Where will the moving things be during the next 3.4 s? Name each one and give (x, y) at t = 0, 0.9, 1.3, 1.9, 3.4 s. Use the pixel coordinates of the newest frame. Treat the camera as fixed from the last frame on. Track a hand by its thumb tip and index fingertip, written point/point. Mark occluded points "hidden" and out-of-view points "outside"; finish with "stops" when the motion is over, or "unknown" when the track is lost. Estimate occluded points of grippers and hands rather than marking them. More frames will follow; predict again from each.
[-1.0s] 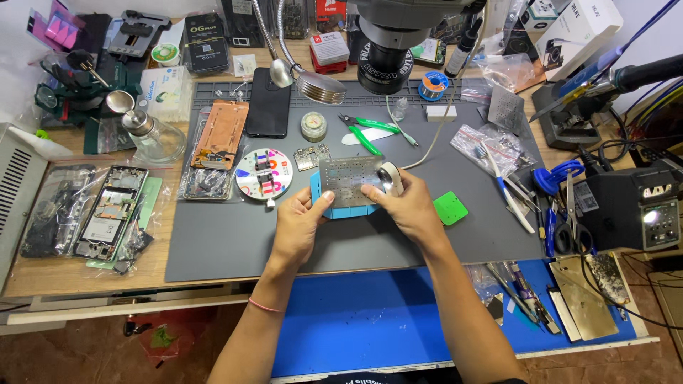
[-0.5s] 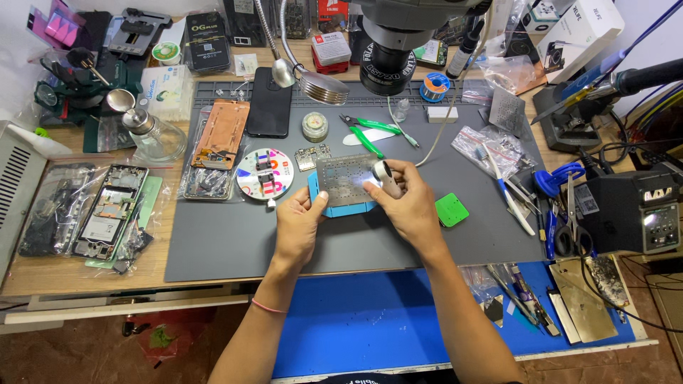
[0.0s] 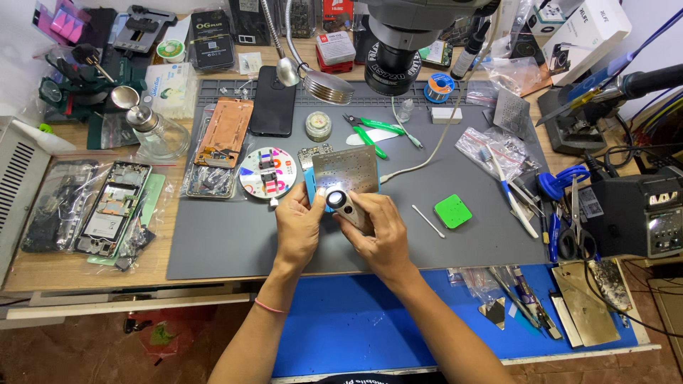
silver illuminated magnifier: (346, 208) (348, 205) (376, 193) (344, 207) (346, 205)
right hand: (337, 215)/(351, 194) (339, 212)/(353, 192) (366, 201)/(383, 181) (343, 219)/(352, 194) (344, 217)/(352, 191)

